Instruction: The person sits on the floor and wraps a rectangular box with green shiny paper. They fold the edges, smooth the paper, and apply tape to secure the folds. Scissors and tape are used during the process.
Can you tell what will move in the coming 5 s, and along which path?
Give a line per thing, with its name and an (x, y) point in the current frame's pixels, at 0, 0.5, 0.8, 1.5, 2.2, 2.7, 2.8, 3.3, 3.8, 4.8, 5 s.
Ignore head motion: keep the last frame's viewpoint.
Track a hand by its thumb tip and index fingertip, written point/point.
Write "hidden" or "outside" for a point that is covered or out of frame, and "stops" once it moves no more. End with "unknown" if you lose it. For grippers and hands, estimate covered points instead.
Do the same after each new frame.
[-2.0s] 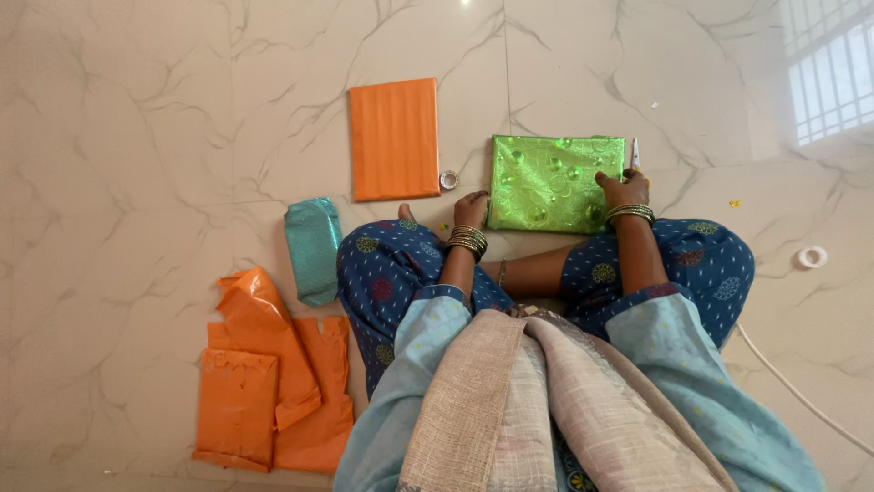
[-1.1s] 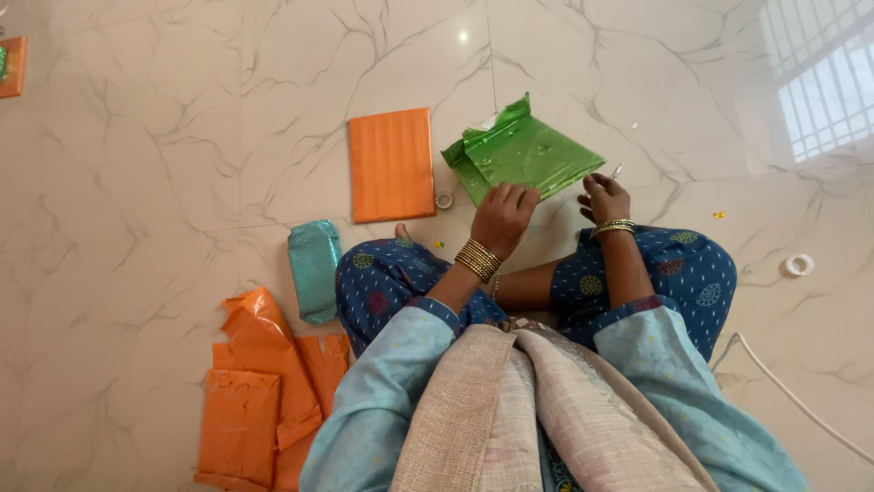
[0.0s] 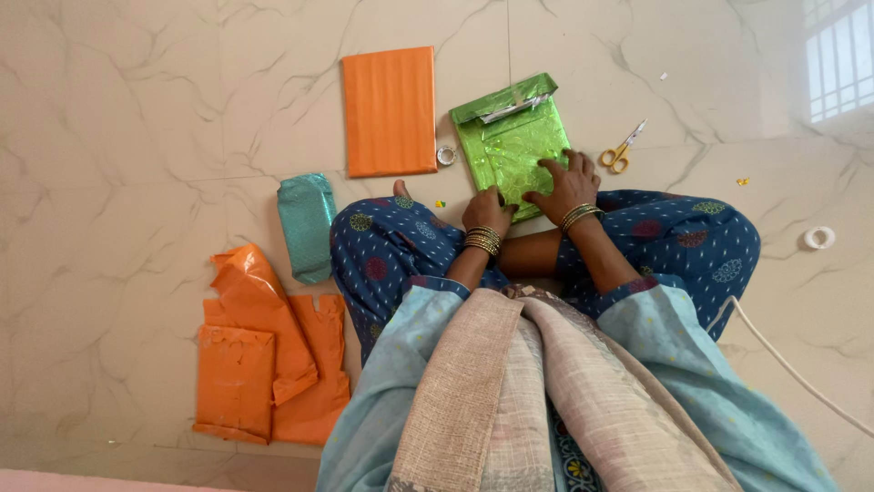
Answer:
box wrapped in shiny green paper: (515, 150) (514, 146) (514, 150) (514, 147) (515, 144) (518, 138) (522, 140) (520, 141) (526, 141) (531, 129) (555, 117)
left hand: (517, 207)/(499, 201) (519, 215)/(500, 200) (518, 210)/(502, 201) (526, 206)/(509, 196) (523, 196)/(465, 160) (522, 192)/(460, 161) (523, 193)/(460, 162) (520, 189)/(471, 158) (517, 193)/(477, 166) (470, 135)/(483, 177) (447, 105)/(470, 107)
right hand: (527, 200)/(544, 164) (523, 208)/(556, 141) (545, 170)/(566, 141) (562, 176)/(569, 167) (558, 187)/(569, 168) (530, 207)/(529, 201) (529, 217)/(528, 217) (527, 229)/(521, 219) (531, 226)/(521, 212) (577, 149)/(591, 136) (579, 155)/(597, 145)

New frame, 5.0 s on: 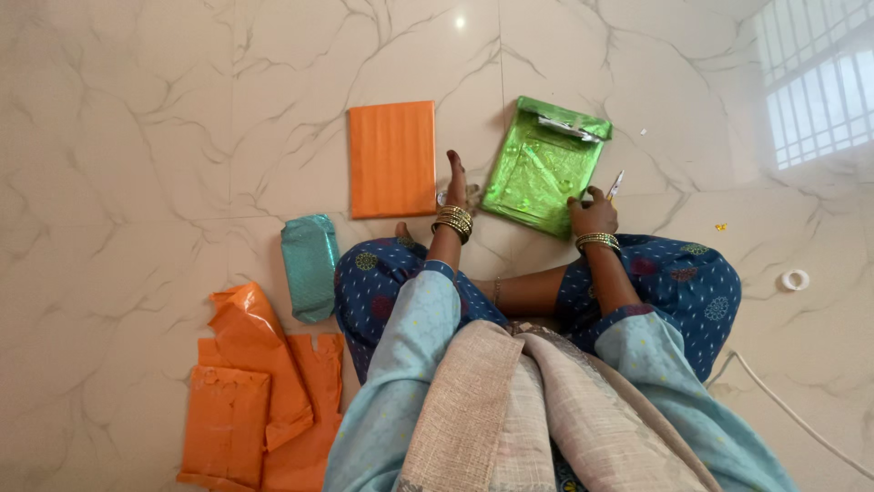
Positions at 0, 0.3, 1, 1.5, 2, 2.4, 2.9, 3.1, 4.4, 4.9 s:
box wrapped in shiny green paper: (545, 167) (527, 151) (519, 154) (523, 174) (519, 184) (529, 177) stops
small clear tape roll: (441, 198) (445, 171) (440, 172) (440, 172) (440, 172) (445, 154) stops
left hand: (446, 153)/(466, 155) (527, 201)/(514, 180) (513, 224)/(516, 212) (503, 221)/(503, 205) (534, 253)/(515, 219) (483, 232)/(491, 199) (506, 242)/(503, 219) (512, 252)/(512, 232) (499, 224)/(498, 227) (496, 227)/(493, 216)
right hand: (568, 202)/(584, 193) (553, 201)/(562, 192) (552, 191)/(569, 154) (540, 230)/(551, 211) (584, 192)/(574, 157) (568, 230)/(566, 202) (566, 223)/(562, 204) (559, 234)/(552, 209) (530, 231)/(529, 230) (558, 207)/(560, 205)

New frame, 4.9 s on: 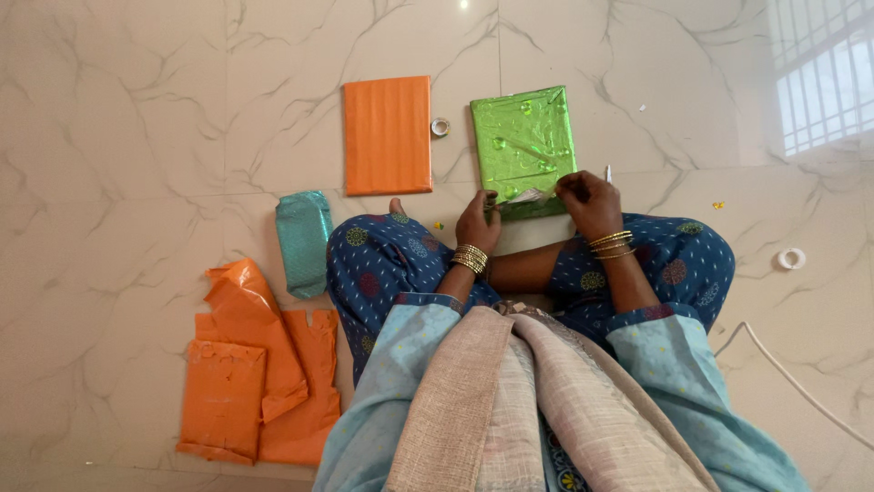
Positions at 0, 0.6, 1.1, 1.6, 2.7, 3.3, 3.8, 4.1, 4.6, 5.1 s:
left hand: (496, 208)/(493, 197) (509, 228)/(513, 213) (516, 225)/(518, 217) (532, 196)/(526, 197) (500, 174)/(496, 185) (540, 195)/(537, 198) (532, 177)/(531, 205) (520, 218)/(518, 208) (514, 209)/(509, 212) (521, 234)/(518, 216)
right hand: (559, 187)/(561, 184) (623, 165)/(631, 165) (651, 153)/(657, 129) (564, 214)/(564, 213) (553, 216)/(547, 219) (550, 225)/(544, 225) (547, 208)/(543, 207) (547, 201)/(545, 195) (541, 222)/(541, 214) (548, 217)/(541, 217)

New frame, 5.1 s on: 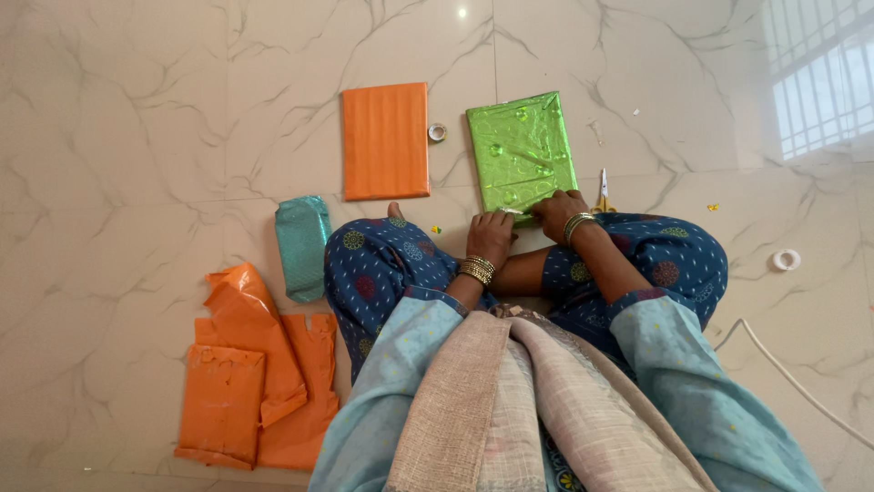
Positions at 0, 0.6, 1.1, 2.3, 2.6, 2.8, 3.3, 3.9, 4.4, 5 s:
left hand: (515, 235)/(512, 218) (501, 225)/(499, 222) (501, 226)/(500, 222) (506, 223)/(514, 214) (516, 216)/(512, 213) (516, 214)/(511, 216) (517, 217)/(514, 206) (514, 217)/(526, 210) (512, 219)/(524, 210) (532, 219)/(536, 205)
right hand: (541, 218)/(534, 218) (550, 217)/(545, 203) (553, 214)/(549, 214) (557, 205)/(549, 203) (558, 206)/(550, 206) (556, 201)/(552, 201) (564, 205)/(564, 204) (572, 205)/(569, 201) (567, 200)/(568, 195) (566, 199)/(578, 196)

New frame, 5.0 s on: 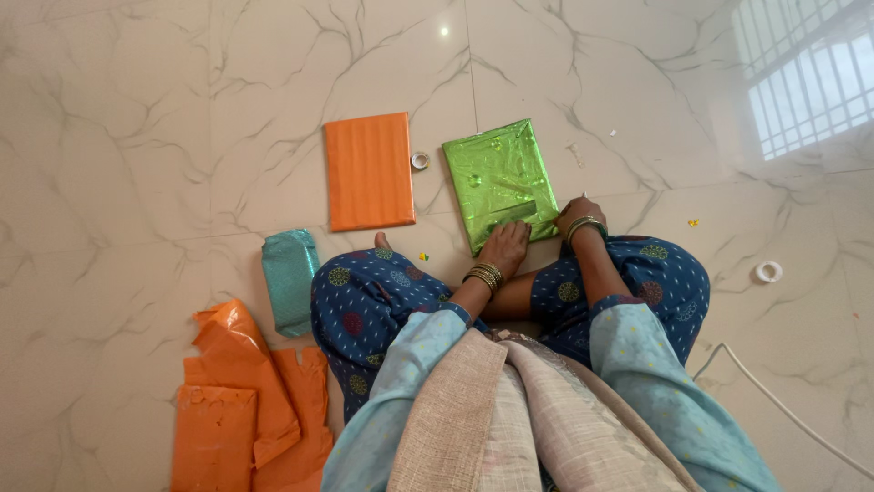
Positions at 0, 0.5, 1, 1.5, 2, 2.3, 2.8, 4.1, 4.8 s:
left hand: (521, 241)/(524, 228) (527, 246)/(536, 213) (529, 240)/(530, 203) (543, 257)/(512, 228) (528, 257)/(502, 230) (495, 250)/(488, 241) (501, 244)/(493, 236) (490, 228)/(481, 227) (460, 233)/(456, 244)
right hand: (553, 220)/(565, 216) (552, 219)/(570, 216) (552, 220)/(563, 218) (554, 219)/(563, 216) (532, 233)/(526, 222) (527, 232)/(530, 223) (525, 236)/(524, 221) (528, 214)/(533, 213) (570, 207)/(577, 203)

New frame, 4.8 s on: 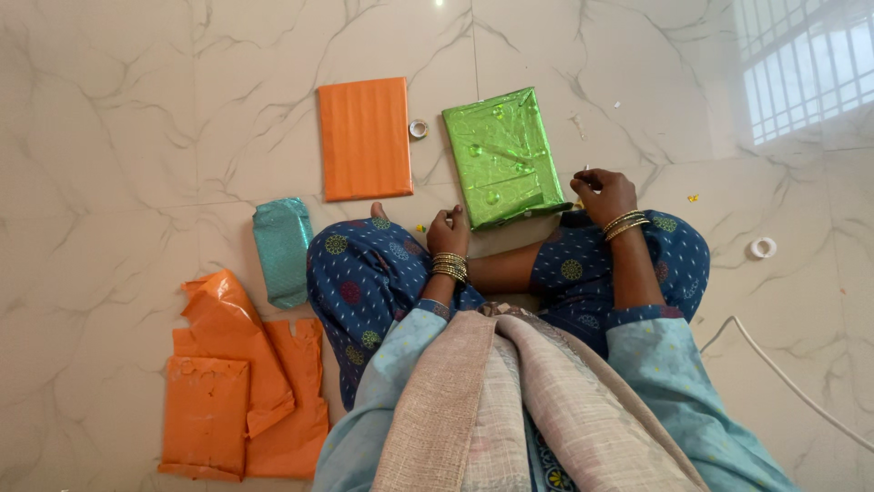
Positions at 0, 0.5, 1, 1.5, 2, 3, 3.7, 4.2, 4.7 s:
left hand: (459, 206)/(455, 218) (482, 225)/(465, 209) (481, 220)/(478, 220) (480, 222)/(478, 211) (482, 221)/(477, 212) (488, 216)/(481, 215) (470, 209)/(464, 207) (471, 209)/(467, 210) (492, 215)/(468, 191)
right hand: (574, 181)/(581, 177) (557, 201)/(572, 189) (556, 203)/(567, 187) (550, 185)/(569, 190) (546, 183)/(569, 183) (543, 208)/(566, 195) (559, 194)/(549, 186) (527, 222)/(516, 197) (521, 198)/(527, 199)

